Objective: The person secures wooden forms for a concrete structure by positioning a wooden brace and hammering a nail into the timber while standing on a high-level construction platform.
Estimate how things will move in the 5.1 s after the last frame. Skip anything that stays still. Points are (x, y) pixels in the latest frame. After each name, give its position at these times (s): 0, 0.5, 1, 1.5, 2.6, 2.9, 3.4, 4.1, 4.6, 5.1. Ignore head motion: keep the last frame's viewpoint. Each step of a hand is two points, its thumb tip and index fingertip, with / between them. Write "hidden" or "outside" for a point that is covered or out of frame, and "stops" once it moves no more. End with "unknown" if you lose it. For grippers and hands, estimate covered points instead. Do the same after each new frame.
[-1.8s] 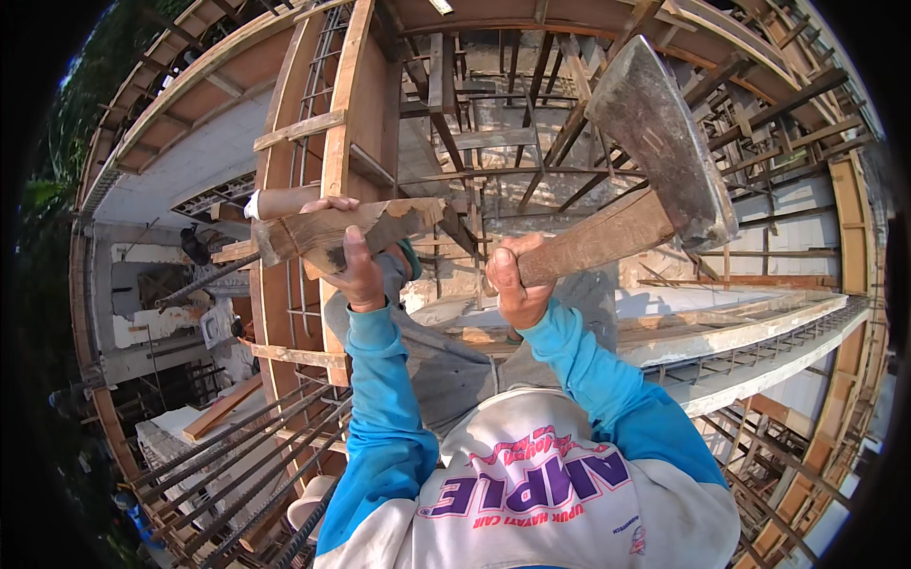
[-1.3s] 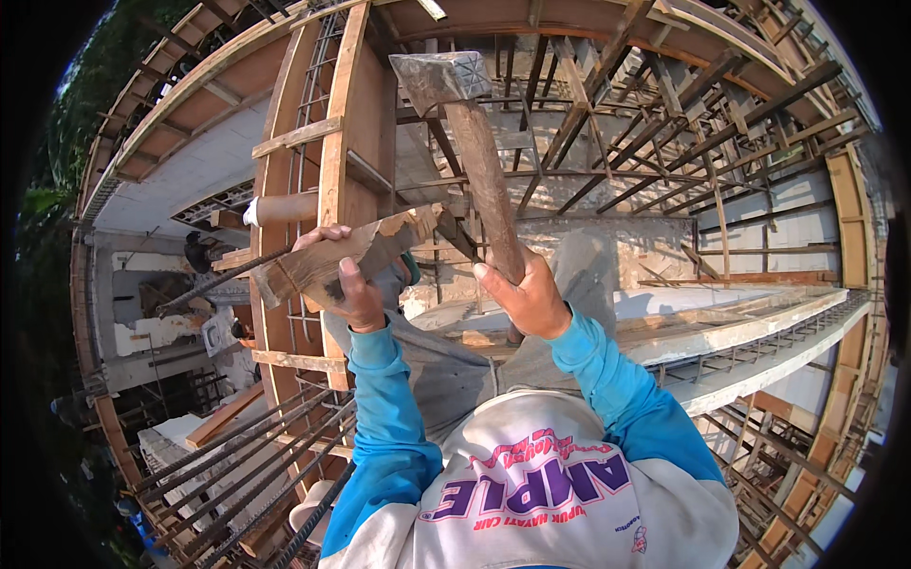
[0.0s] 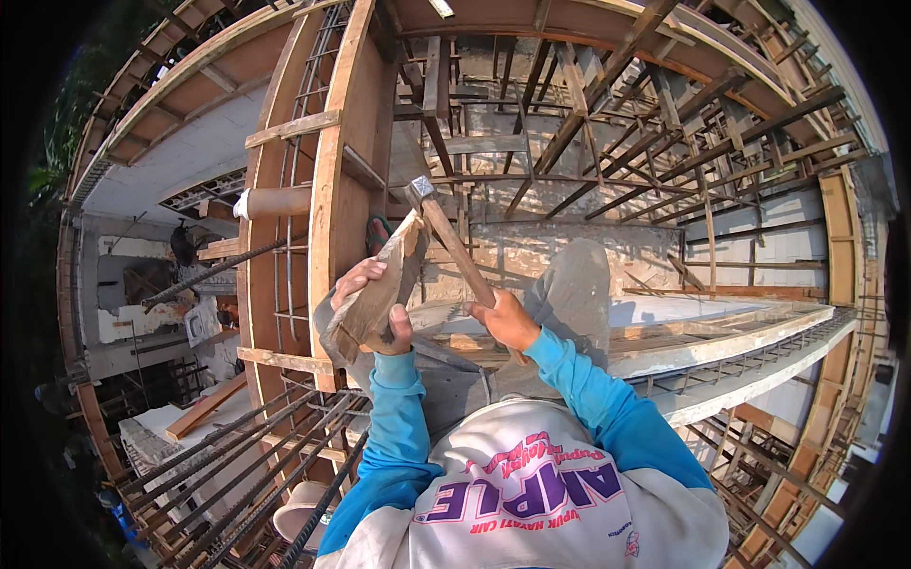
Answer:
hatchet with wooden handle: (447, 235) (467, 280) (521, 216) (660, 211) (431, 150) (441, 237) (467, 126) (454, 130) (470, 253) (471, 247)
rough tapered wooden board: (377, 292) (369, 276) (362, 269) (361, 258) (352, 248) (359, 248) (356, 246) (361, 244) (352, 239) (353, 235)
left hand: (409, 303)/(362, 278) (395, 282)/(352, 259) (389, 272)/(346, 250) (382, 263)/(344, 242) (369, 247)/(332, 224) (376, 244)/(339, 224) (376, 244)/(341, 224) (383, 246)/(346, 222) (365, 246)/(330, 221) (364, 244)/(329, 218)
right hand: (471, 305)/(481, 307) (481, 332)/(486, 336) (476, 286)/(483, 290) (473, 268)/(480, 268) (458, 268)/(469, 265) (463, 293)/(472, 293) (464, 265)/(475, 265) (461, 266)/(461, 256) (481, 315)/(488, 315) (471, 288)/(479, 290)

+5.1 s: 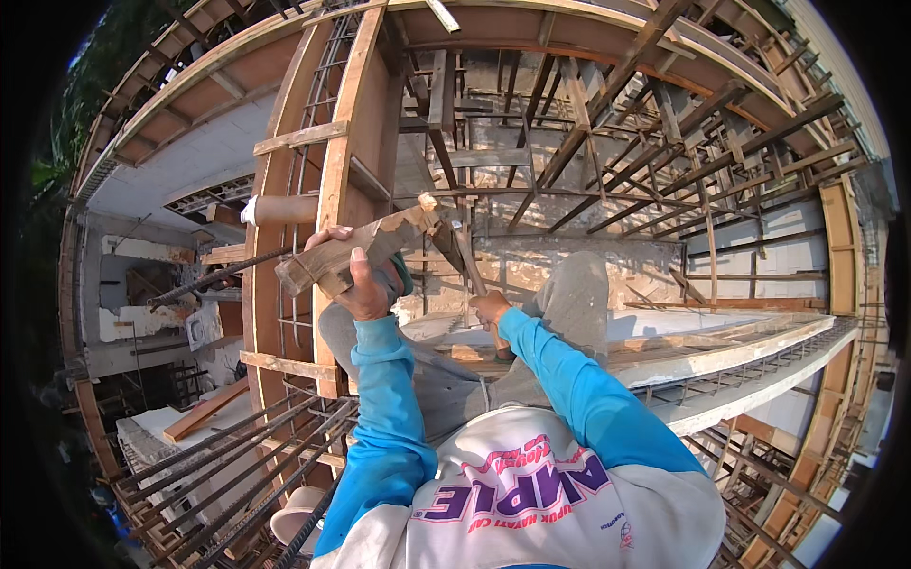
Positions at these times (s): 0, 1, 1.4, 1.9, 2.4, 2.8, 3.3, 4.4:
hatchet with wooden handle: (470, 260) (482, 260) (542, 213) (436, 224) (440, 240) (456, 230) (486, 158) (481, 255)
rough tapered wooden board: (356, 248) (396, 300) (380, 286) (369, 276) (368, 277) (380, 270) (369, 271) (345, 201)
left hand: (367, 256)/(333, 230) (434, 332)/(390, 303) (414, 313)/(365, 278) (397, 288)/(347, 258) (398, 289)/(349, 262) (404, 284)/(355, 254) (398, 282)/(349, 252) (323, 155)/(301, 151)
right hand: (470, 301)/(477, 302) (483, 307)/(492, 305) (481, 277)/(485, 276) (461, 286)/(473, 283) (459, 299)/(469, 299) (463, 279)/(470, 277) (458, 257)/(467, 246) (489, 308)/(497, 315)

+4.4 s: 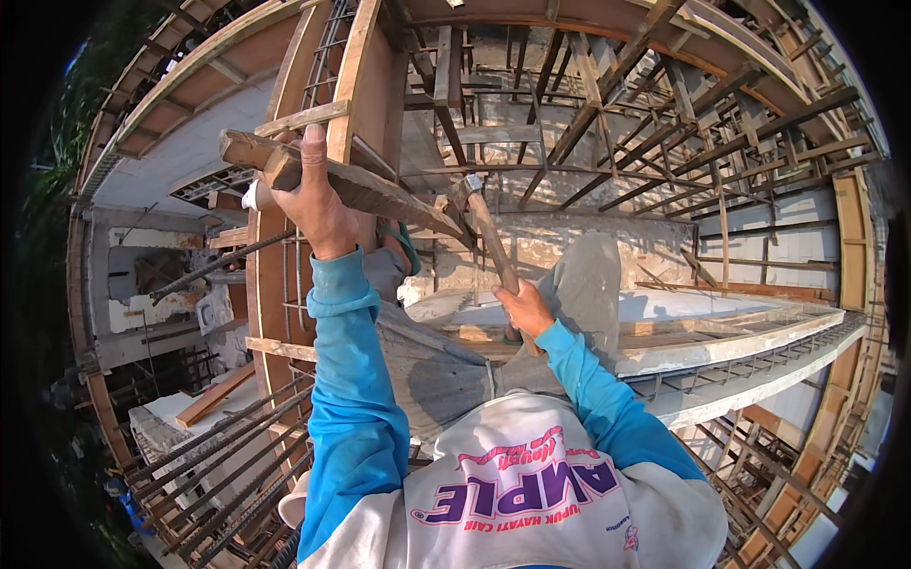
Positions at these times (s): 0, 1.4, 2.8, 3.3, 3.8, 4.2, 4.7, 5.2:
hatchet with wooden handle: (490, 235) (462, 218) (450, 219) (453, 223) (470, 252) (425, 226) (360, 249) (412, 226)
rough tapered wooden board: (342, 182) (366, 133) (331, 157) (356, 143) (373, 208) (273, 210) (199, 272) (196, 289)
left hand: (315, 136)/(295, 132) (333, 103)/(322, 101) (305, 141)/(278, 137) (358, 129)/(329, 120) (391, 201)/(355, 186) (283, 210)/(244, 180) (199, 280)/(154, 246) (205, 309)/(162, 261)
right hand: (498, 290)/(506, 297) (467, 284)/(471, 288) (463, 300)/(474, 307) (471, 283)/(482, 288) (492, 319)/(503, 322) (457, 305)/(470, 306) (395, 312)/(406, 304) (403, 323)/(417, 325)

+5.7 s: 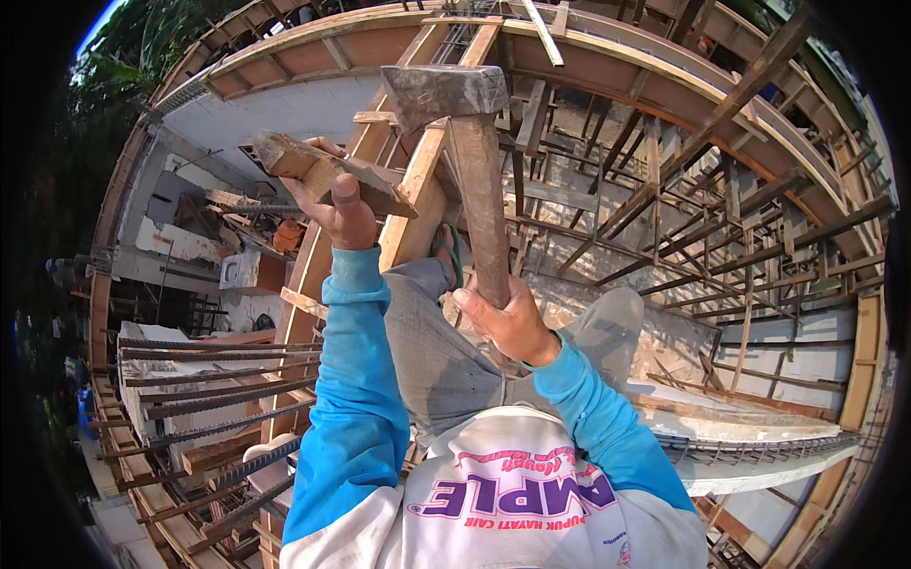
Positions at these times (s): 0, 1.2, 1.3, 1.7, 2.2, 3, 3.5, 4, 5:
hatchet with wooden handle: (477, 159) (497, 158) (674, 211) (427, 240) (441, 232) (435, 221) (495, 141) (419, 200) (465, 194)
rough tapered wooden board: (327, 174) (322, 169) (313, 174) (303, 187) (303, 172) (294, 169) (292, 162) (296, 155) (309, 152)
left hand: (345, 180)/(305, 139) (325, 184)/(288, 144) (322, 185)/(285, 146) (300, 202)/(287, 160) (316, 170)/(295, 143) (298, 152)/(272, 140) (279, 136)/(261, 128) (271, 129)/(254, 121) (297, 158)/(284, 115)
right hand: (461, 294)/(477, 299) (469, 287)/(475, 289) (476, 279)/(480, 278) (454, 306)/(460, 304) (456, 305)/(465, 307) (453, 282)/(459, 273) (452, 250)/(464, 251) (432, 266)/(438, 262) (432, 261)/(441, 266)

